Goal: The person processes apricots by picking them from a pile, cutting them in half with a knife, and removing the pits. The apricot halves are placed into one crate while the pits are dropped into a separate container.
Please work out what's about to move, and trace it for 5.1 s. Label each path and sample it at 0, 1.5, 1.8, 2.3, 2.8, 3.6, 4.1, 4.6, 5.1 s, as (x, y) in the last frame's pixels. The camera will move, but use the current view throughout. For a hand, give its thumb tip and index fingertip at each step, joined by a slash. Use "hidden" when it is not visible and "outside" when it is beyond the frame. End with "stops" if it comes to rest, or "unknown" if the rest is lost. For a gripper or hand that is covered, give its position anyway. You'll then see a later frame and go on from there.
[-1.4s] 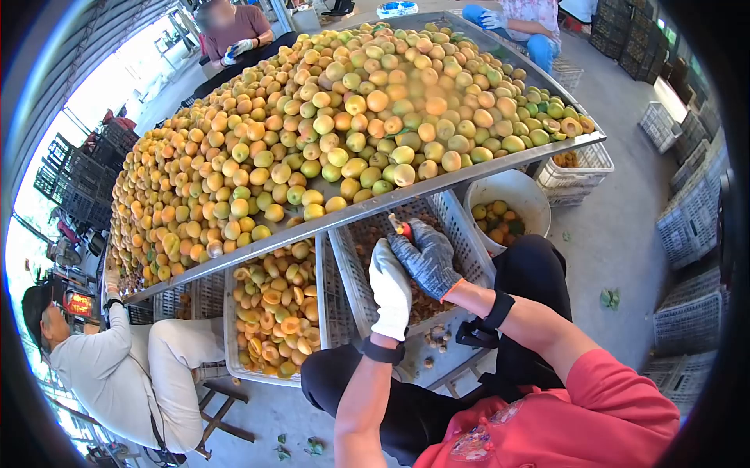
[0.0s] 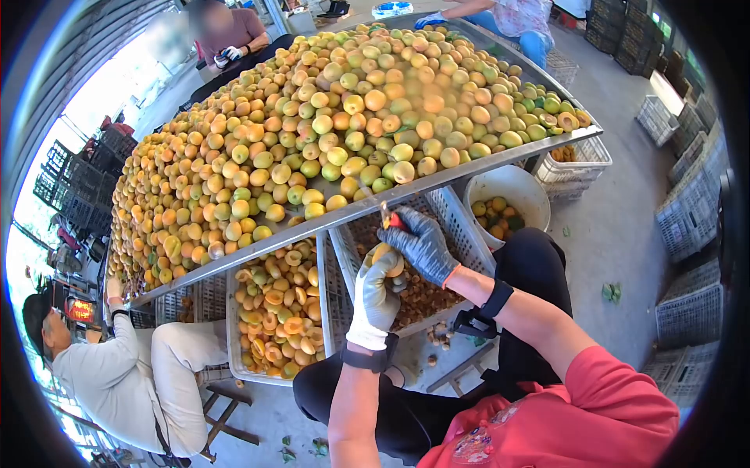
red-handled curved knife: (387, 216) (444, 187) (448, 193) (379, 241) (379, 270) (435, 198) (404, 232) (388, 231) (387, 235)
yellow-orange apricot: (387, 259) (395, 241) (404, 249) (376, 267) (334, 280) hidden hidden hidden hidden
yellow-green apricot: hidden hidden hidden hidden hidden (335, 149) (365, 227) (374, 238) (368, 245)
left hand: (385, 254)/(390, 245) (378, 236)/(394, 239) (392, 246)/(400, 245) (343, 250)/(369, 235) (339, 267)/(327, 257) (338, 152)/(336, 152) (349, 227)/(362, 213) (358, 236)/(371, 225) (353, 243)/(365, 234)
right hand: (384, 230)/(390, 222) (419, 186)/(425, 204) (423, 186)/(429, 203) (382, 249)/(389, 245) (390, 281)/(393, 269) (447, 206)/(438, 207) (417, 232)/(411, 245) (401, 235)/(394, 247) (396, 238)/(386, 251)

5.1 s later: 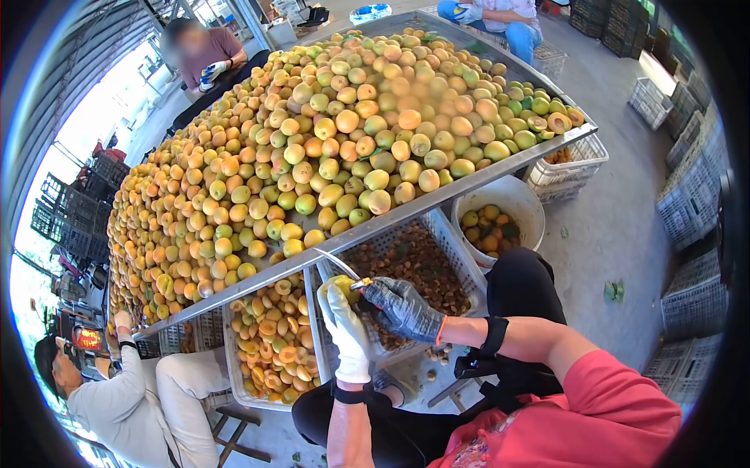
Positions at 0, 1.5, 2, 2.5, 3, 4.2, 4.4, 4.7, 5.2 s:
red-handled curved knife: (359, 282) (363, 292) (371, 290) (370, 285) (372, 288) (360, 259) (368, 248) (350, 284) (269, 318)
yellow-green apricot: (342, 289) (343, 275) (348, 273) (350, 271) (340, 269) (358, 295) (338, 315) (311, 342) (242, 362)
left hand: (326, 290)/(340, 277) (328, 278)/(345, 267) (329, 272)/(348, 269) (339, 275)/(344, 260) (320, 270)/(346, 264) (339, 285)/(362, 283) (323, 301)/(352, 296) (286, 333)/(320, 329) (221, 360)/(239, 344)
right hand: (368, 285)/(360, 298) (371, 295)/(370, 306) (379, 296)/(378, 297) (375, 290)/(372, 301) (379, 293)/(384, 291) (358, 276)/(360, 273) (369, 271)/(367, 278) (353, 288)/(356, 311) (272, 326)/(278, 330)

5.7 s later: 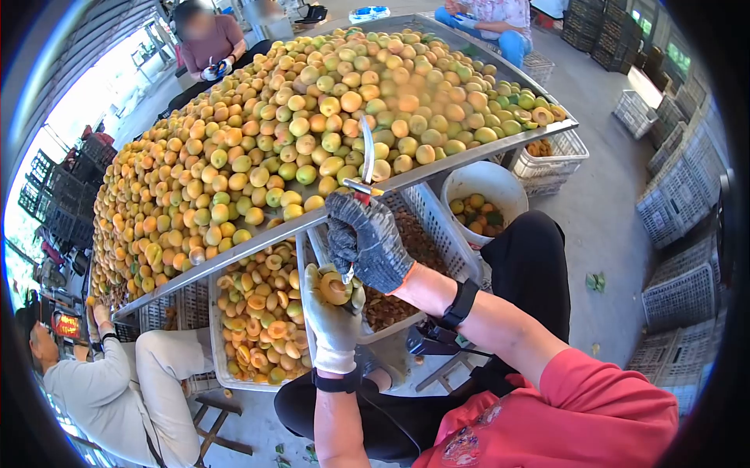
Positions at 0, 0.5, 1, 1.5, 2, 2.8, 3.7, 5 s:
red-handled curved knife: (366, 185) (380, 190) (346, 236) (358, 205) (388, 237) (413, 199) (376, 255) (373, 257)
yellow apricot: hidden hidden hidden hidden hidden (326, 184) (342, 237) (347, 239)
left hand: (305, 271)/(329, 272) (325, 268)/(334, 245) (320, 262)/(338, 257) (317, 262)/(328, 244) (274, 307)/(270, 306) (333, 184)/(321, 184) (341, 247)/(331, 222) (324, 241)/(341, 226)
right hand: (336, 198)/(341, 220) (346, 203)/(344, 210) (311, 254)/(315, 238) (334, 224)/(332, 232) (381, 259)/(392, 255) (422, 208)/(418, 208) (388, 265)/(377, 262) (379, 266)/(380, 263)

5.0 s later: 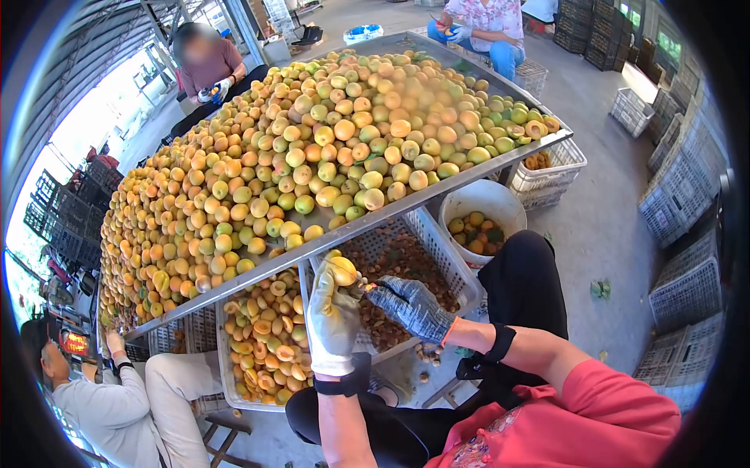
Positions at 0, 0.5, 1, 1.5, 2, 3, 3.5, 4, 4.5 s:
red-handled curved knife: (367, 287) (367, 288) (351, 285) (390, 288) (358, 256) (354, 241) (367, 228) (372, 220) (373, 215)
yellow apricot: (341, 271) (337, 270) (333, 272) (325, 274) (324, 289) (323, 319) (357, 315) (361, 308) (364, 308)
left hand: (318, 274)/(335, 259) (329, 276)/(335, 255) (320, 274)/(332, 260) (303, 276)/(319, 263) (354, 285)/(358, 283) (296, 316)/(330, 303) (328, 305)/(352, 297) (340, 294)/(360, 293) (339, 296)/(358, 295)
right hand: (372, 296)/(374, 291) (374, 296)/(374, 294) (360, 295)/(361, 294) (397, 298)/(391, 292) (354, 269)/(361, 272) (360, 250)/(345, 266) (344, 261)/(348, 253) (343, 266)/(352, 246) (347, 254)/(350, 248)

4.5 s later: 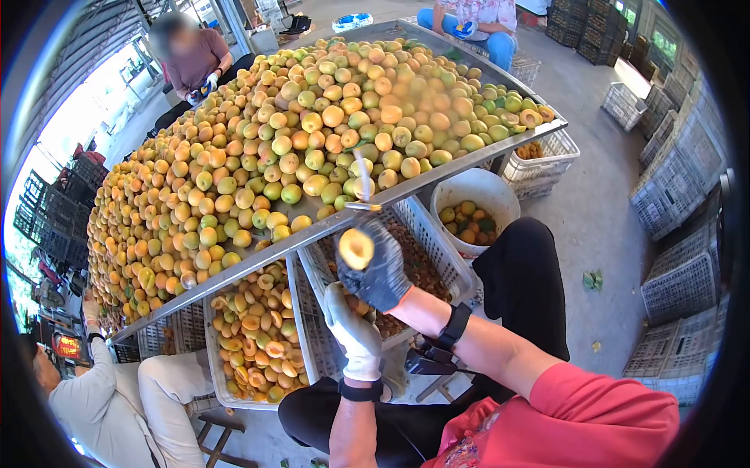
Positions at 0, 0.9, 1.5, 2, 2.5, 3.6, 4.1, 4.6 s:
red-handled curved knife: (364, 204) (355, 207) (307, 319) (356, 284) (403, 256) (369, 272) (361, 290) (350, 288)
yellow apricot: (356, 303) (354, 292) (319, 347) (206, 310) hidden hidden hidden hidden
golden apricot: hidden hidden hidden hidden hidden (330, 252) (318, 263) (324, 269)
left hand: (329, 290)/(350, 289) (331, 284)/(347, 283) (300, 343)/(308, 334) (210, 310)/(201, 305) (262, 192)/(260, 190) (324, 264)/(314, 237) (318, 277)/(306, 251) (321, 276)/(315, 258)
right hand: (337, 246)/(340, 239) (345, 232)/(347, 227) (321, 330)/(324, 319) (368, 292)/(368, 284) (416, 262)/(411, 261) (384, 282)/(378, 279) (378, 298)/(370, 291) (360, 293)/(361, 295)

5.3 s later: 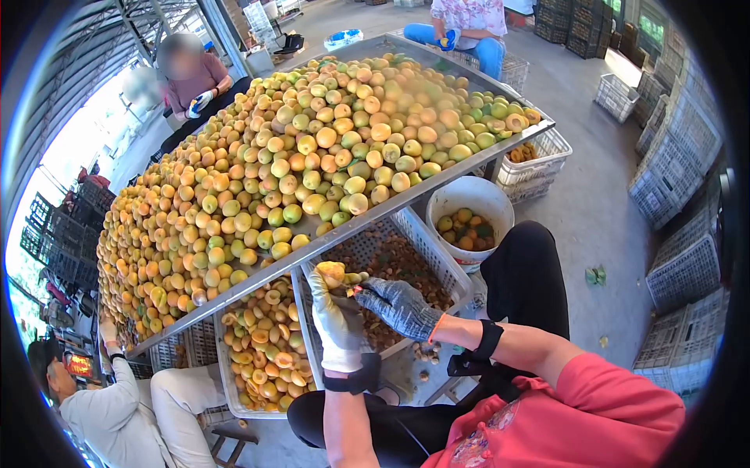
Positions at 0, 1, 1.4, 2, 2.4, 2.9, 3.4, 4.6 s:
red-handled curved knife: (352, 290) (378, 266) (395, 263) (450, 217) (446, 219) (430, 222) (470, 207) (371, 299)
golden apricot: (330, 275) (367, 250) (382, 249) (438, 235) (438, 238) (438, 242) (438, 245) (286, 347)
left hand: (316, 274)/(335, 266) (352, 247)/(368, 240) (359, 247)/(380, 242) (432, 233)/(433, 230) (446, 239)/(441, 237) (423, 240)/(431, 234) (426, 232)/(449, 234) (281, 342)/(291, 337)
right hand: (360, 294)/(363, 293) (385, 276)/(388, 266) (401, 272)/(409, 270) (452, 231)/(446, 239) (446, 228)/(448, 230) (436, 233)/(443, 234) (467, 210)/(468, 211) (372, 316)/(377, 302)

